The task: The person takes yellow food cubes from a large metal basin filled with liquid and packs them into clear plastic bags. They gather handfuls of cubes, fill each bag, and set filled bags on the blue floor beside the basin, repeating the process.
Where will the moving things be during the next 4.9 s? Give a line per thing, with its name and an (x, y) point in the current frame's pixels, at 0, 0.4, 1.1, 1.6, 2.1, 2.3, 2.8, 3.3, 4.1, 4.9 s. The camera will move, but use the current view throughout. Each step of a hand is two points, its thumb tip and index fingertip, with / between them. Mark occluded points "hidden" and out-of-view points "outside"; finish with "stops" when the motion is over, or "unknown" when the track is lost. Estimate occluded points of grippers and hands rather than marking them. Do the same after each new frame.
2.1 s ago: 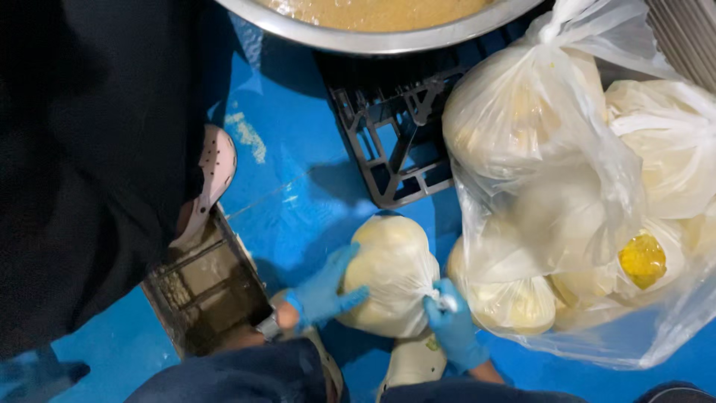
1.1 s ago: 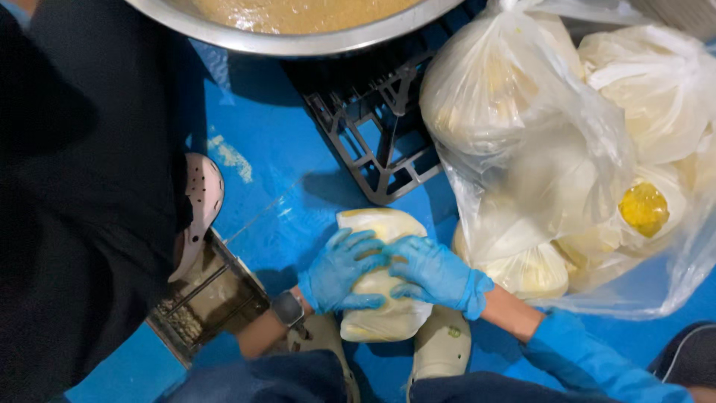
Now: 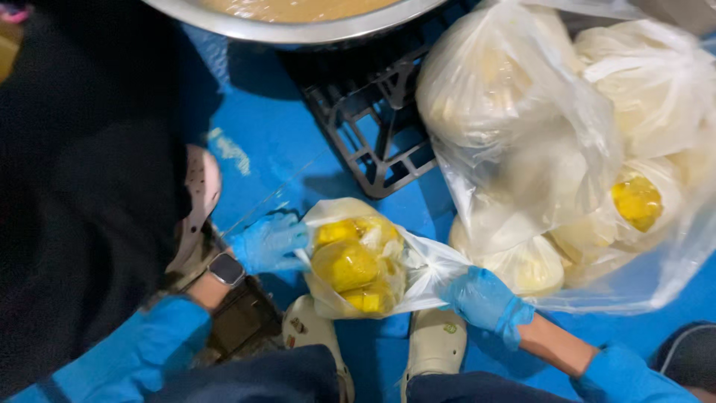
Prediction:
white plastic bag of cube packets: (364, 260) (382, 264) (385, 261) (368, 241) stops
clear packet of yellow cubes: (349, 266) (368, 277) (388, 294) (397, 287) (296, 282) (257, 302) (238, 308) (236, 303) (235, 290) outside
left hand: (305, 267)/(303, 248) (354, 292)/(346, 264) (388, 322)/(381, 306) (381, 297)/(365, 283) (230, 266)/(254, 259) (203, 309)/(204, 308) (183, 317)/(187, 307) (219, 312)/(209, 297) (234, 297)/(206, 279) outside
right hand: (449, 303)/(442, 294) (381, 316)/(359, 267) (405, 336)/(393, 321) (429, 325)/(412, 318) (285, 242)/(266, 240) (241, 280)/(227, 288) (237, 290)/(212, 294) (234, 302)/(225, 284) (240, 286)/(229, 263) outside

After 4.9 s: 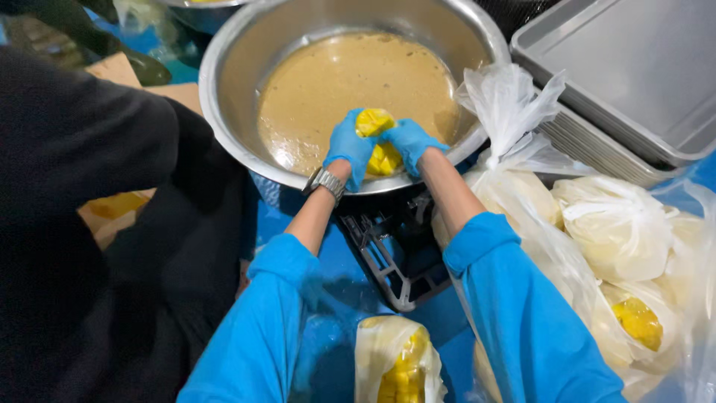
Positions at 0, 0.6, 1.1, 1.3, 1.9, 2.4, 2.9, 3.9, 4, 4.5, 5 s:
clear packet of yellow cubes: (378, 140) (375, 155) (374, 150) (368, 149) (360, 152) (375, 150) (361, 163) (364, 154) (370, 152) (361, 156) (363, 147)
left hand: (385, 124)/(372, 99) (381, 149)/(378, 129) (377, 158)/(368, 117) (372, 157)/(355, 105) (365, 133)/(338, 119) (385, 161)/(371, 122) (357, 133)/(366, 143) (362, 135)/(355, 132) (366, 132)/(355, 127) (362, 135)/(348, 128) (357, 138)/(346, 130)
right hand: (367, 131)/(365, 125) (382, 138)/(377, 130) (378, 144)/(375, 126) (373, 153)/(375, 135) (364, 137)/(376, 130) (376, 114)/(376, 115) (373, 160)/(372, 129) (381, 120)/(393, 118) (378, 121)/(387, 123) (361, 135)/(377, 131) (385, 126)/(382, 117)

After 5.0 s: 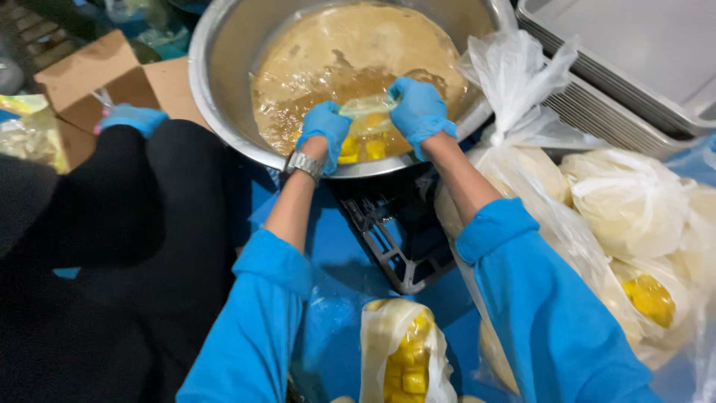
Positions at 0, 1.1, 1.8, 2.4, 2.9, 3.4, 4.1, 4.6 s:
white plastic bag of cube packets: (405, 354) (403, 374) (344, 317) (338, 327) (338, 335) (352, 318) stops
clear packet of yellow cubes: (366, 118) (461, 304) stops
clear packet of yellow cubes: hidden (403, 396) (340, 310) (349, 315) (356, 321) (362, 323) outside outside
left hand: (360, 108)/(348, 100) (368, 344)/(366, 316) (320, 275)/(321, 250) (356, 322)/(352, 295) (364, 337)/(361, 328) (343, 314)/(333, 320) outside/(281, 400) outside
right hand: (389, 94)/(386, 85) (420, 343)/(409, 334) (372, 329)/(358, 298) (371, 308)/(365, 302) (384, 348)/(384, 329) (420, 366)/(412, 360) (251, 367)/(246, 374) outside

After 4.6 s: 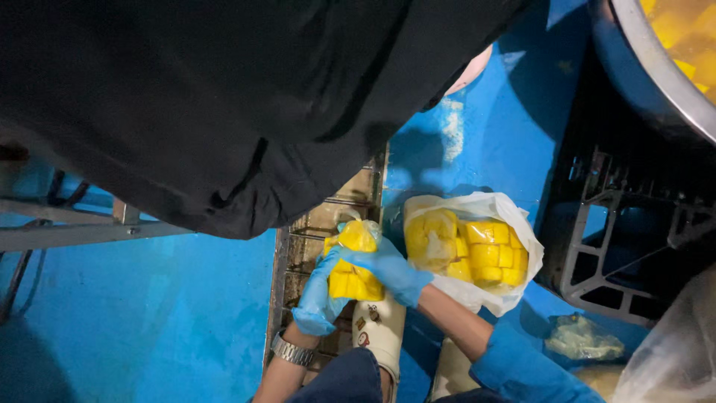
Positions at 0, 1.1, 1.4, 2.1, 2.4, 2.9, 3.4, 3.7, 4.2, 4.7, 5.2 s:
white plastic bag of cube packets: (470, 249) (470, 249) (470, 249) (470, 249) (470, 249) (470, 249) (470, 249) (470, 249) (470, 249) (474, 258) (450, 249)
clear packet of yellow cubes: (355, 263) (511, 221) outside outside outside outside outside outside outside (556, 339) (566, 325)
left hand: (334, 255)/(346, 243) (486, 243)/(471, 182) outside outside outside outside outside outside outside (468, 273)/(492, 242) (406, 240)/(402, 232)
right hand: (344, 255)/(339, 242) (519, 223)/(543, 206) outside outside outside outside outside outside outside (546, 354)/(557, 317) (453, 274)/(457, 252)

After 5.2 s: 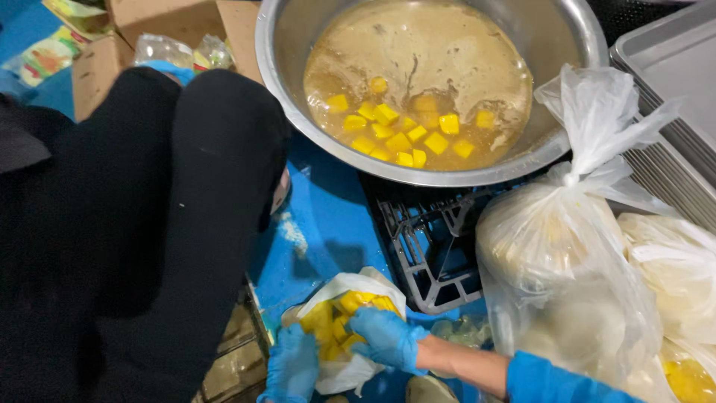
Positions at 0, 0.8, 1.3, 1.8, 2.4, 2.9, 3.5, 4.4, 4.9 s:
white plastic bag of cube packets: (347, 328) (365, 328) (363, 322) (362, 330) stops
clear packet of yellow cubes: (328, 332) (358, 339) (374, 327) (376, 343) (377, 341) (385, 335) (389, 347) (383, 354) (310, 354)
left hand: (310, 344)/(303, 340) (357, 331)/(356, 310) (365, 352)/(363, 336) (369, 372)/(366, 370) (373, 352)/(361, 349) (395, 381)/(392, 372) (370, 366)/(371, 354) (352, 367)/(350, 365) (290, 357)/(320, 338)
right hand: (353, 349)/(346, 328) (371, 359)/(357, 328) (372, 366)/(379, 357) (393, 385)/(396, 374) (407, 381)/(398, 376) (403, 373)/(410, 364) (404, 370)/(405, 359) (423, 383)/(433, 377) outside/(308, 397)

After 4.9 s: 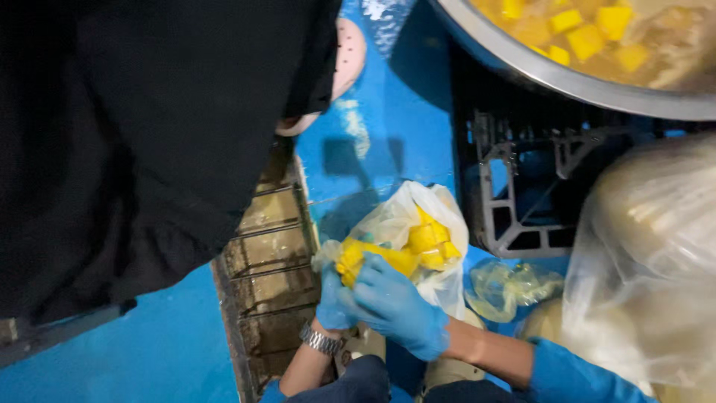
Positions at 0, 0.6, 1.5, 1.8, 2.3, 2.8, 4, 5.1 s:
clear packet of yellow cubes: (367, 263) (304, 268) (300, 255) (314, 241) (570, 27) outside (532, 158) hidden
single yellow food cube: hidden hidden (332, 281) (332, 281) (332, 281) (332, 281) (332, 281) outside
left hand: (334, 253)/(366, 242) (269, 254)/(291, 236) (272, 250)/(297, 230) (297, 230)/(319, 212) outside outside (464, 106)/(467, 75) outside
right hand: (344, 306)/(354, 300) (326, 245)/(309, 236) (314, 263)/(304, 236) (323, 248)/(320, 216) outside outside (550, 167)/(559, 165) (423, 252)/(424, 221)

